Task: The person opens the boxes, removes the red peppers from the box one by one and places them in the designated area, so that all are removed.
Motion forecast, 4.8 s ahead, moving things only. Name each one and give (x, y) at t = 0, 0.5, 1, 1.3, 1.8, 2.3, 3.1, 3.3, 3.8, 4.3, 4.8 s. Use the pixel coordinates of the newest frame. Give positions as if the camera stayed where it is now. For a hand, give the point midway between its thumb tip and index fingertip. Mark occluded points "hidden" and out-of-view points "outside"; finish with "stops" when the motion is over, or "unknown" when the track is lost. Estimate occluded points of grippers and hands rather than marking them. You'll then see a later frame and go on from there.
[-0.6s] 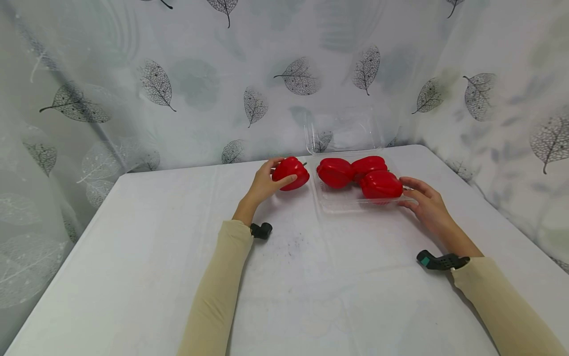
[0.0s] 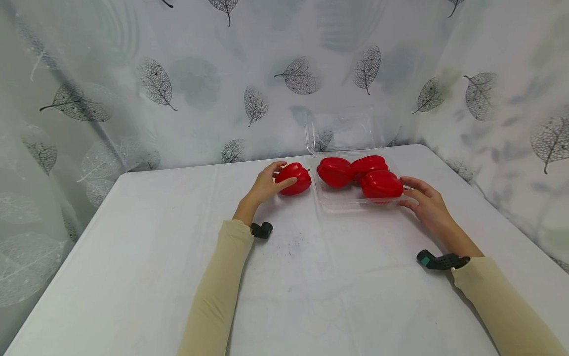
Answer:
left hand: (293, 172) (293, 174) (293, 175) (294, 173) (295, 170) (299, 167) (305, 165) (306, 164) (315, 164) (324, 163) (337, 164)

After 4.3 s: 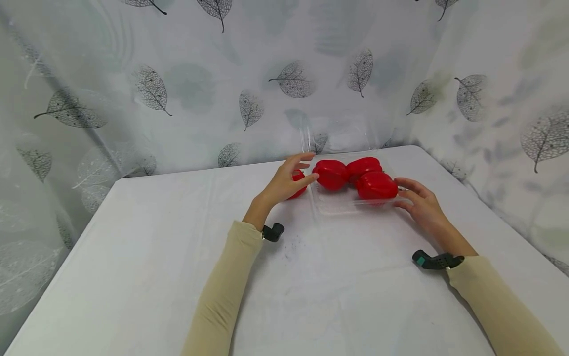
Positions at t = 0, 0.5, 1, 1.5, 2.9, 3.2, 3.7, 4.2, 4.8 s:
left hand: (318, 165) (331, 166) (344, 171) (354, 174) (369, 183) (373, 185) stops

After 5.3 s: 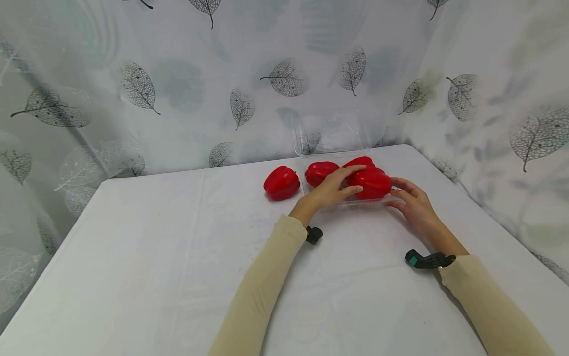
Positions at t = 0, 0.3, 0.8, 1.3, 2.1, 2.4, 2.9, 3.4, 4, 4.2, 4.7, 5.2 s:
red bell pepper: (369, 183) (370, 181) (373, 180) (369, 178) (357, 176) (353, 171) (339, 168) (327, 168) (312, 166) (307, 167) (295, 167) (284, 166)
left hand: (366, 179) (366, 177) (368, 176) (363, 175) (350, 173) (344, 168) (333, 166) (321, 166) (305, 166) (299, 166) (288, 167) (278, 166)

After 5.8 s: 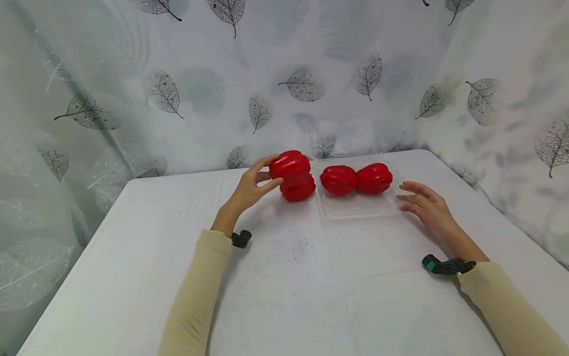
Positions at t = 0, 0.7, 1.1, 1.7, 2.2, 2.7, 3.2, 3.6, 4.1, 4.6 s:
red bell pepper: (290, 168) (274, 167) (269, 168) (263, 173) (261, 177) (261, 181) (261, 185) stops
left hand: (282, 169) (267, 169) (263, 170) (258, 173) (257, 176) (258, 180) (258, 183) (256, 184) stops

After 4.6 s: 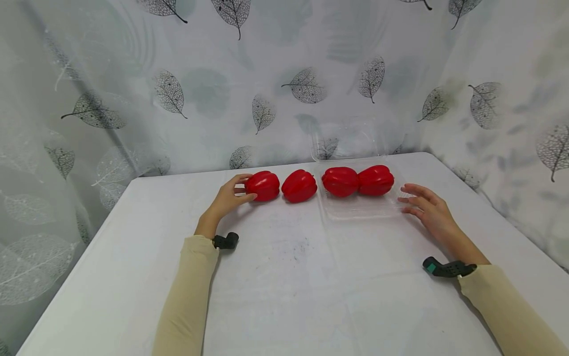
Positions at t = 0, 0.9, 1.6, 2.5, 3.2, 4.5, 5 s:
left hand: (257, 186) (256, 183) (257, 181) (260, 177) (268, 172) (287, 171) (296, 171)

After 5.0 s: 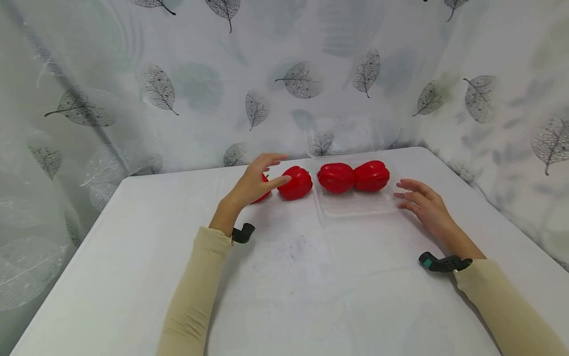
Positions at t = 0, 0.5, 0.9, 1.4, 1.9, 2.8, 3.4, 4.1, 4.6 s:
left hand: (291, 169) (305, 167) (315, 167) (324, 170) (329, 170) (340, 173) stops

